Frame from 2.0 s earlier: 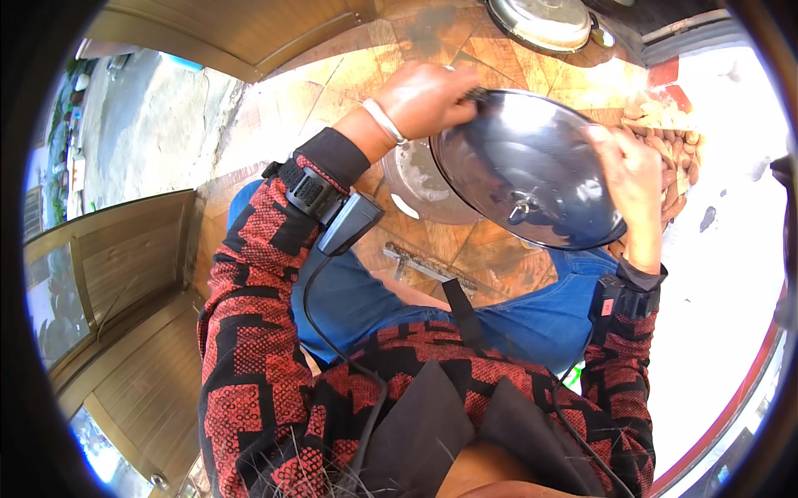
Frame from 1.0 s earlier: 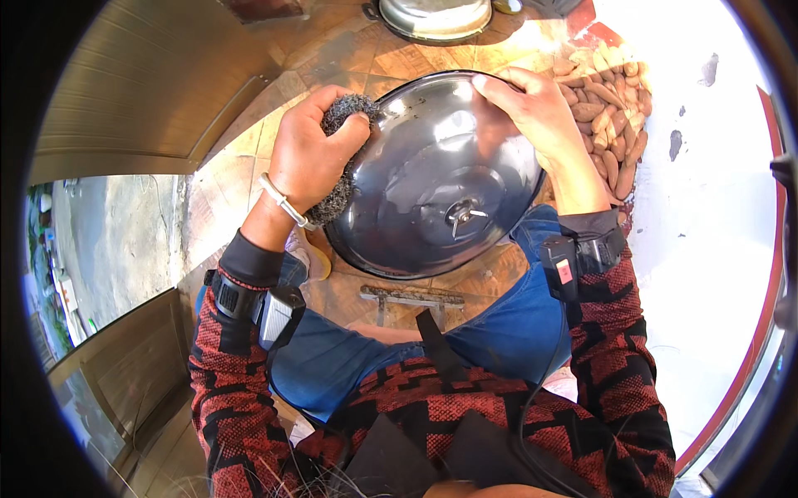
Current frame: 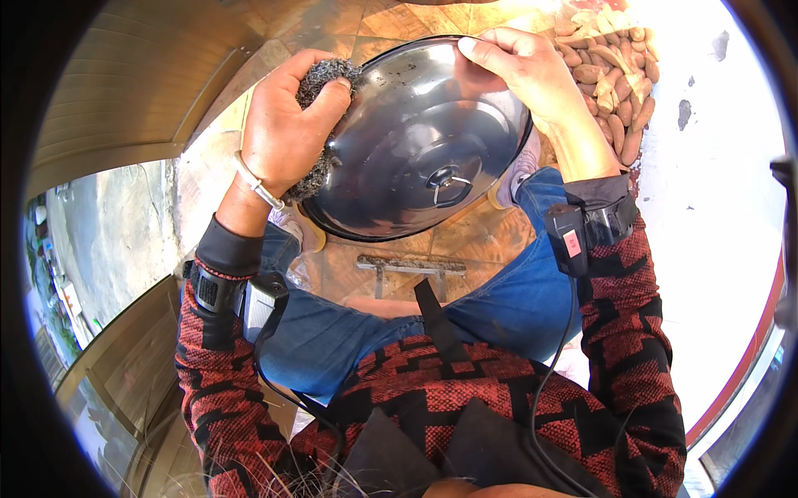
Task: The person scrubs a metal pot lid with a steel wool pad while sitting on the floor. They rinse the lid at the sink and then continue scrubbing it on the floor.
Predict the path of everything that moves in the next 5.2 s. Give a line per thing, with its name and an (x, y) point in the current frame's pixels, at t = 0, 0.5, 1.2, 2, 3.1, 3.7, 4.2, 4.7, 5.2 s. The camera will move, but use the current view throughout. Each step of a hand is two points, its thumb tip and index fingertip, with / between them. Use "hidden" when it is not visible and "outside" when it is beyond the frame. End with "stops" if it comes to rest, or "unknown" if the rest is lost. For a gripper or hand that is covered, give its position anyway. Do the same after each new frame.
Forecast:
shiny round metal pot lid: (418, 139) (421, 138) (435, 123) (438, 131) (422, 124) (437, 73) (379, 129) (427, 129) (428, 102)
steel wool pad: (327, 93) (334, 95) (296, 108) hidden (288, 64) (274, 120) (368, 81) (390, 20) (343, 31)
left hand: (342, 81)/(344, 74) (355, 90)/(356, 74) (303, 73)/(319, 48) (352, 74)/(347, 65) (316, 47)/(311, 23) (375, 101)/(382, 49) (479, 100)/(530, 40) (415, 45)/(416, 40) (351, 31)/(337, 21)
right hand: (466, 45)/(464, 60) (473, 41)/(462, 47) (515, 19)/(503, 34) (453, 49)/(457, 41) (494, 22)/(494, 23) (568, 22)/(550, 36) (496, 49)/(489, 64) (526, 47)/(513, 66) (534, 46)/(516, 57)

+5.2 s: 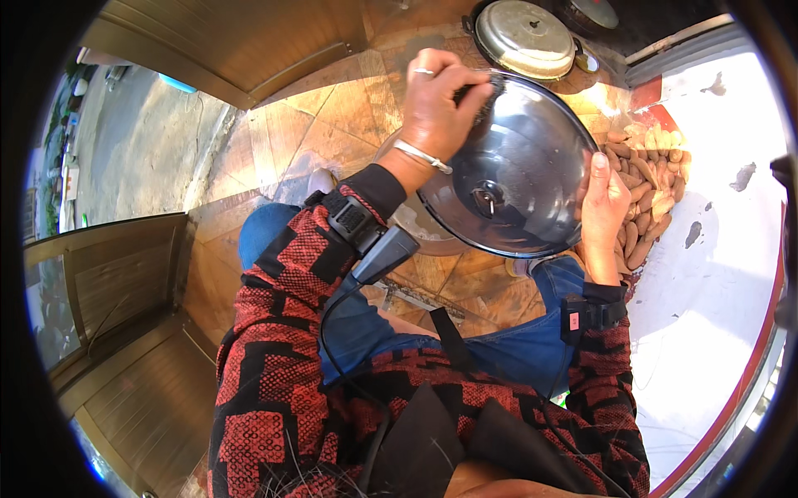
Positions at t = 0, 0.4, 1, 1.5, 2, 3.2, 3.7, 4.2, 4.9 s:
shiny round metal pot lid: (509, 167) (523, 157) (508, 188) (520, 172) (522, 158) (542, 129) (530, 141) (501, 133) (476, 172)
steel wool pad: (484, 90) (492, 97) (434, 113) (412, 160) (419, 184) (424, 169) (434, 194) (398, 160) (433, 174)
left hand: (487, 92)/(482, 80) (498, 95)/(492, 82) (451, 113)/(447, 104) (418, 134)/(416, 138) (422, 156)/(421, 161) (422, 142)/(423, 152) (428, 160)/(432, 163) (414, 115)/(417, 124) (468, 142)/(466, 139)
right hand: (599, 155)/(582, 157) (628, 152)/(606, 152) (608, 159)/(593, 162) (632, 165)/(612, 160) (641, 171)/(615, 157) (659, 181)/(658, 174) (642, 174)/(648, 168) (596, 166)/(602, 155) (496, 138)/(512, 138)

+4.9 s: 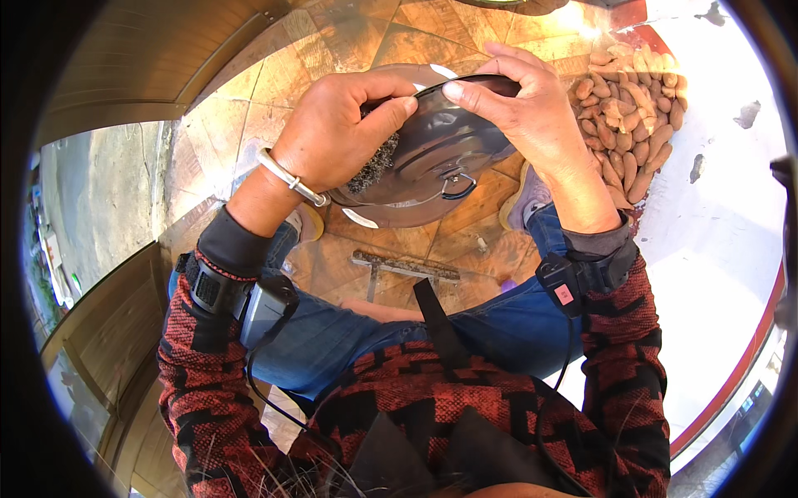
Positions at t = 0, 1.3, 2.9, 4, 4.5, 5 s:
shiny round metal pot lid: (430, 143) (432, 177) (430, 210) (451, 207) stops
steel wool pad: (372, 159) (370, 189) (359, 186) (387, 95) (405, 114) (396, 105)
left hand: (409, 106)/(408, 100) (410, 131)/(407, 139) (393, 133)/(388, 141) (398, 107)/(393, 92) (387, 121)/(394, 97) (387, 118)/(397, 97)
right hand: (450, 91)/(475, 85) (454, 112)/(450, 108) (464, 122)/(459, 125) (468, 115)/(474, 118) (459, 115)/(463, 114) (451, 124)/(460, 123)

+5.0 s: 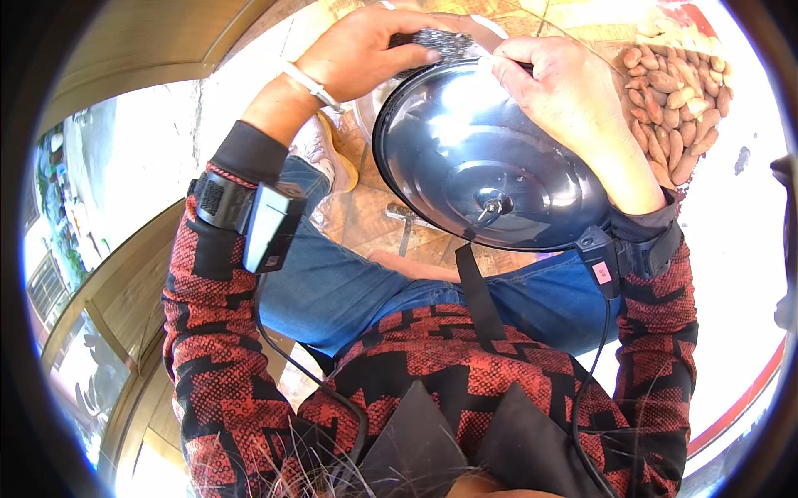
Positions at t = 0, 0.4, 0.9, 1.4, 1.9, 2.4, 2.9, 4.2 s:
shiny round metal pot lid: (490, 154) (475, 153) (507, 137) (506, 100) (505, 94) (508, 116) (490, 105) (497, 105)
steel wool pad: (436, 45) (446, 47) (401, 81) (353, 16) (510, 170) (396, 80) (489, 136) (496, 158)
left hand: (426, 57)/(438, 37) (429, 64)/(472, 29) (405, 96)/(414, 78) (348, 5)/(336, 4) (499, 186)/(513, 155) (413, 106)/(414, 90) (483, 149)/(477, 140) (494, 163)/(477, 162)
right hand: (497, 64)/(507, 66) (490, 57)/(502, 59) (559, 53)/(562, 65) (613, 32)/(602, 46) (591, 103)/(560, 104) (588, 125)/(575, 123) (560, 114)/(551, 109) (560, 111)/(567, 117)

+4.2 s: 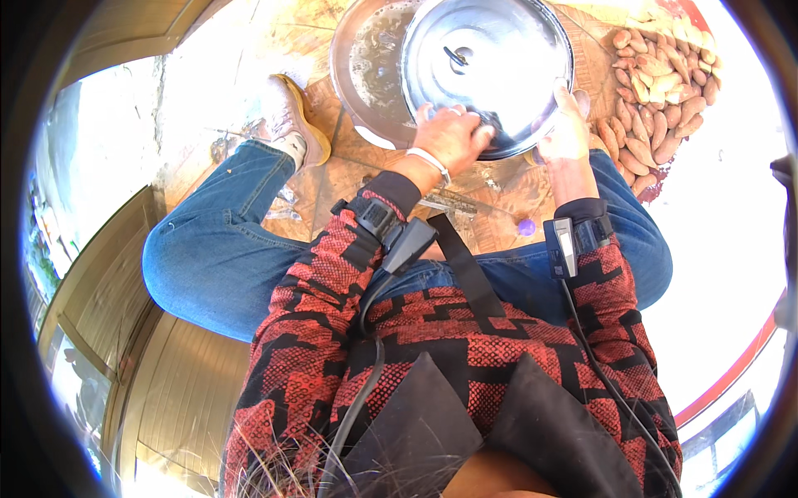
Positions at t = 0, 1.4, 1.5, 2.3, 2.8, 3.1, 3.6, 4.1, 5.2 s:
shiny round metal pot lid: (487, 72) (483, 79) (481, 79) (477, 80) (477, 75) (482, 57) (495, 70) (504, 92) (508, 80)
steel wool pad: (484, 127) (473, 116) (450, 97) (484, 97) (481, 97) (476, 108) (477, 105) (445, 31) (399, 63)
left hand: (483, 133)/(463, 131) (482, 86)/(465, 89) (464, 86)/(447, 93) (492, 98)/(473, 97) (490, 93)/(476, 97) (542, 116)/(532, 109) (520, 134)/(525, 128) (454, 37)/(447, 29) (404, 47)/(394, 38)
right hand: (556, 83)/(562, 90) (550, 89)/(538, 83) (550, 89)/(540, 82) (546, 94)/(533, 87) (541, 91)/(526, 84) (569, 90)/(545, 78) (584, 103)/(562, 96) (586, 107)/(569, 117) (599, 103)/(576, 113)

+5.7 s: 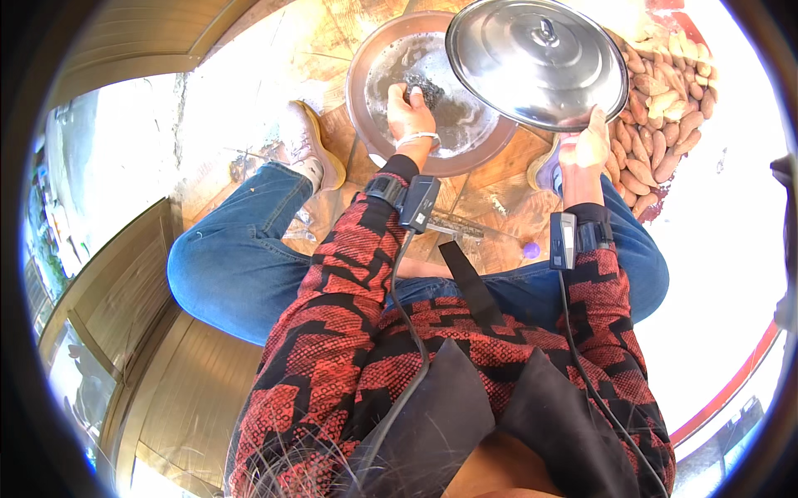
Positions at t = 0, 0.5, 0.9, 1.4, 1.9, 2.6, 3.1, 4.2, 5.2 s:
shiny round metal pot lid: (536, 65) (439, 78) (463, 118) (477, 83) (489, 89) (494, 90) (486, 80) (482, 109) (486, 78)
steel wool pad: (424, 95) (460, 155) (344, 112) (471, 147) (396, 72) (482, 137) (514, 137) (436, 77) (441, 95)
left hand: (417, 89)/(409, 88) (440, 115)/(441, 113) (349, 110)/(343, 112) (469, 149)/(463, 141) (398, 74)/(380, 72) (483, 156)/(482, 151) (511, 167)/(506, 158) (438, 77)/(433, 77) (442, 104)/(438, 97)
right hand: (602, 107)/(587, 106) (496, 147)/(495, 137) (562, 146)/(545, 128) (518, 118)/(524, 115) (533, 118)/(531, 117) (539, 121)/(527, 115) (537, 120)/(518, 116) (529, 121)/(532, 100) (528, 119)/(531, 84)

